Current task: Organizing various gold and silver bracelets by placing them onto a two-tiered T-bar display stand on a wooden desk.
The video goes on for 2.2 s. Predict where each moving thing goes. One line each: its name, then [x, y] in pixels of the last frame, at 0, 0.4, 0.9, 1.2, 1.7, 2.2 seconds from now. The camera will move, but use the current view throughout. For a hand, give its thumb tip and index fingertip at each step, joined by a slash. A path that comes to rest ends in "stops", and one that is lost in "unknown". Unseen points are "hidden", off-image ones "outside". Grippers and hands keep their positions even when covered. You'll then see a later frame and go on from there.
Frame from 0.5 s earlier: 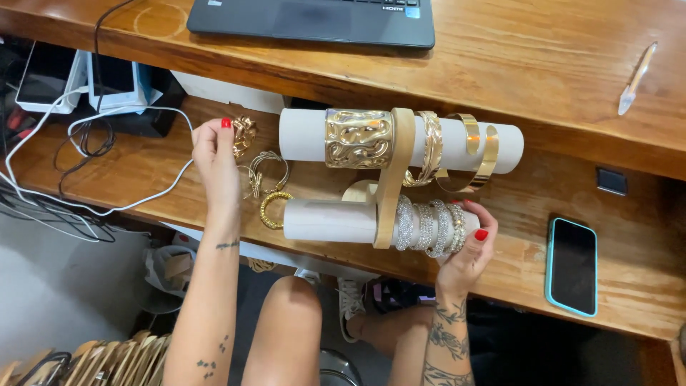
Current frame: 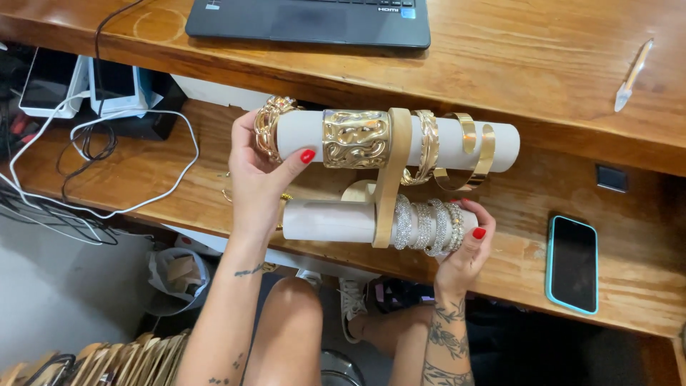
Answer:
gold chain-link bracelet: [270, 128] [270, 126] [291, 129] [300, 128] [297, 133] [297, 133]
left hand: [317, 148]/[276, 110] [310, 146]/[265, 106] [311, 151]/[278, 116] [319, 166]/[282, 115] [227, 161]/[219, 140] [248, 199]/[247, 199]

